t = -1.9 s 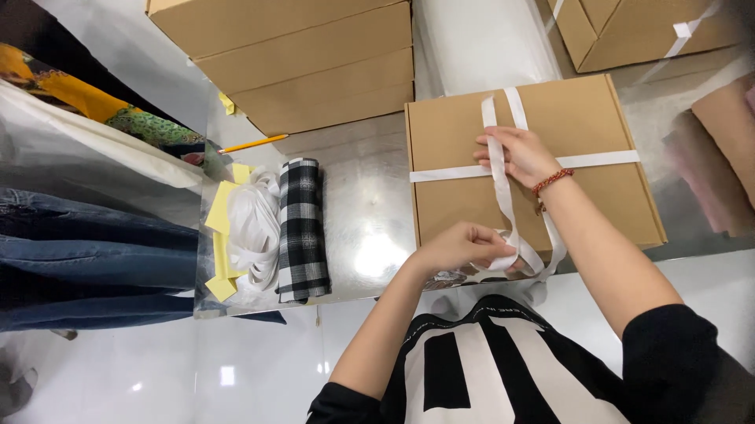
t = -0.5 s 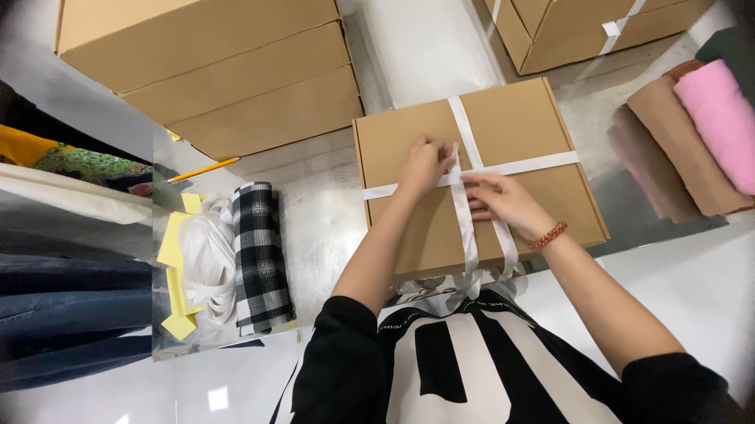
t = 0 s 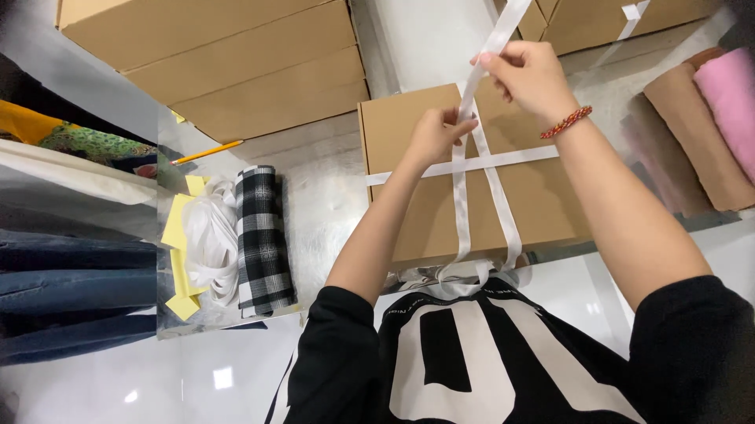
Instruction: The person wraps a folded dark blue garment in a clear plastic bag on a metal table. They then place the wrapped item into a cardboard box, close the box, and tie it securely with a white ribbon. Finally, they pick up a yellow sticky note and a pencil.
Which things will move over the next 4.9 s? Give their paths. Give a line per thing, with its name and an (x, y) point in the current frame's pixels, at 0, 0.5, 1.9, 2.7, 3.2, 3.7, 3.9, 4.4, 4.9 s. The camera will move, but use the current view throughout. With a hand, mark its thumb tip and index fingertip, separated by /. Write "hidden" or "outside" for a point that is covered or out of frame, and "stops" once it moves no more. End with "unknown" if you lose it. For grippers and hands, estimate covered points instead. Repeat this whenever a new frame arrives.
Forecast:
white ribbon strip: (467, 135) (468, 130) (478, 149) (474, 164) (475, 180) (474, 178) (475, 176) (467, 175) (465, 178)
left hand: (478, 118)/(468, 110) (478, 44)/(464, 37) (488, 172)/(469, 166) (449, 186)/(472, 161) (447, 189)/(470, 177) (449, 188)/(475, 179) (448, 187)/(473, 179) (440, 184)/(452, 183) (448, 198)/(441, 206)
right hand: (483, 60)/(473, 64) (463, 65)/(470, 80) (480, 56)/(471, 67) (573, 38)/(562, 48) (605, 155)/(617, 146) (497, 174)/(511, 171) (498, 178)/(507, 174) (515, 182)/(510, 189) (519, 189)/(510, 198)

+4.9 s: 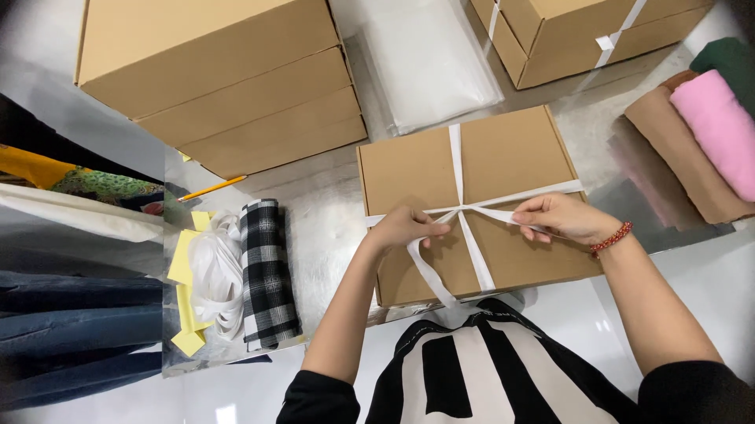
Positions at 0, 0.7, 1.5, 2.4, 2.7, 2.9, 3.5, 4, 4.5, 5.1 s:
white ribbon strip: (462, 208) (449, 213) (453, 212) (455, 211) (461, 209) (461, 209) (469, 213) (474, 215) (472, 221) (468, 220)
left hand: (447, 228)/(440, 236) (431, 163)/(438, 180) (453, 192)/(469, 177) (471, 190)/(471, 180) (470, 191)/(463, 175) (468, 193)/(459, 179) (468, 215)/(470, 201) (462, 213)/(478, 204) (463, 224)/(476, 209) (456, 220)/(469, 203)
right hand: (515, 216)/(507, 225) (496, 188)/(493, 211) (464, 199)/(449, 189) (462, 204)/(452, 191) (465, 213)/(458, 188) (471, 212)/(473, 186) (484, 198)/(490, 183) (488, 204)/(480, 202) (485, 215)/(478, 217) (489, 211)/(487, 211)

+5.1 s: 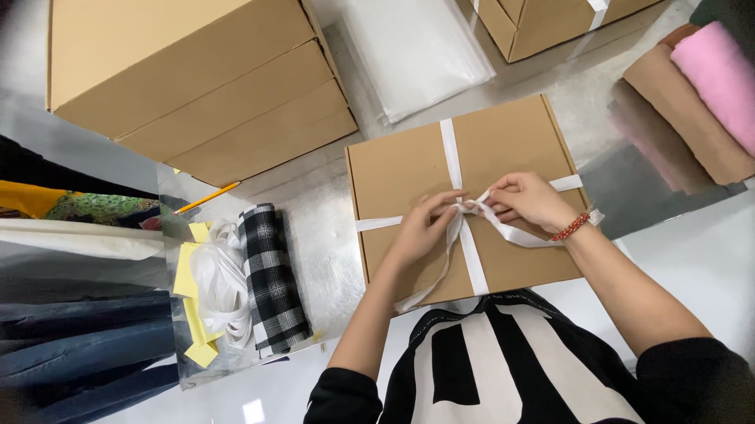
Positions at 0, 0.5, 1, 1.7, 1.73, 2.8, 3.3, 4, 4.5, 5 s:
white ribbon strip: (467, 207) (464, 203) (464, 201) (466, 201) (465, 201) (478, 202) (475, 202) (461, 205) (502, 188) (502, 188)
left hand: (454, 209)/(466, 191) (392, 210)/(399, 195) (425, 229)/(421, 216) (503, 243)/(501, 235) (507, 242)/(504, 234) (483, 217)/(482, 202) (473, 207)/(470, 205) (431, 231)/(433, 222) (354, 261)/(354, 251) (232, 352)/(226, 345)
right hand: (489, 196)/(486, 195) (543, 170)/(541, 175) (565, 192)/(566, 193) (479, 180)/(485, 181) (475, 177)/(480, 178) (531, 200)/(530, 210) (525, 173)/(524, 163) (499, 188)/(495, 180) (376, 258)/(368, 255) (285, 306)/(276, 304)

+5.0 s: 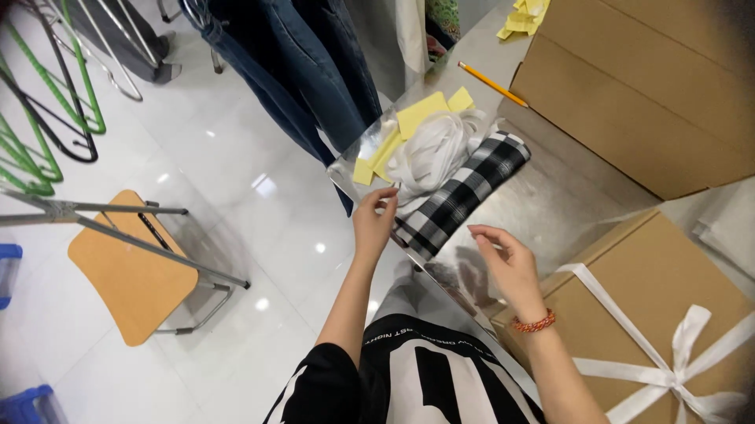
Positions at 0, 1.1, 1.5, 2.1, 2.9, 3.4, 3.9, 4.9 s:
yellow pencil: (493, 85) (479, 87) (491, 58) (420, 79) (401, 97) (403, 101) (404, 97) (414, 93)
yellow sticky note: (421, 113) (421, 113) (421, 113) (421, 113) (429, 98) stops
left hand: (395, 200)/(396, 191) (409, 113)/(406, 109) (406, 112)/(402, 103) (409, 112)/(403, 94) (406, 110)/(403, 102) (409, 119)/(407, 105) (407, 116)/(407, 101) (406, 108)/(404, 96)
right hand: (481, 238)/(475, 227) (498, 111)/(502, 101) (490, 91)/(497, 92) (419, 102)/(426, 96) (403, 111)/(416, 104) (402, 118)/(423, 108) (402, 114)/(418, 102) (409, 110)/(415, 103)

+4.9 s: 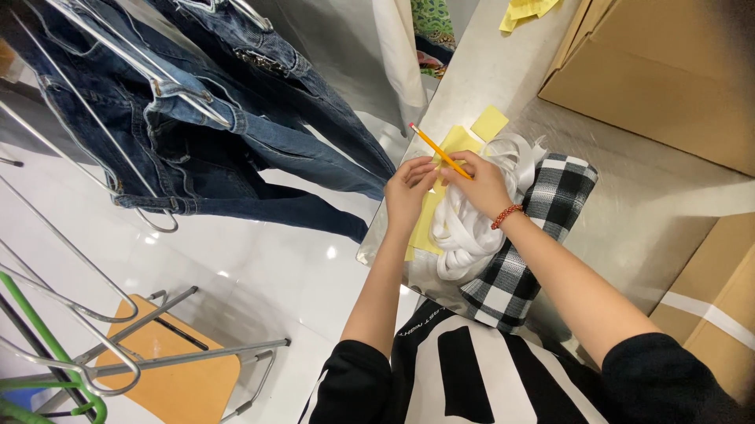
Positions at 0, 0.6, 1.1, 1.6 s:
yellow pencil: (441, 152) (443, 153) (435, 154) (501, 148)
yellow sticky note: (454, 148) (456, 148) (460, 149) (484, 162)
left hand: (436, 172)/(429, 157) (425, 171)/(420, 161) (422, 169)/(425, 154) (440, 170)/(446, 165)
right hand: (440, 172)/(443, 159) (440, 172)/(441, 163) (436, 184)/(445, 180) (508, 182)/(500, 188)

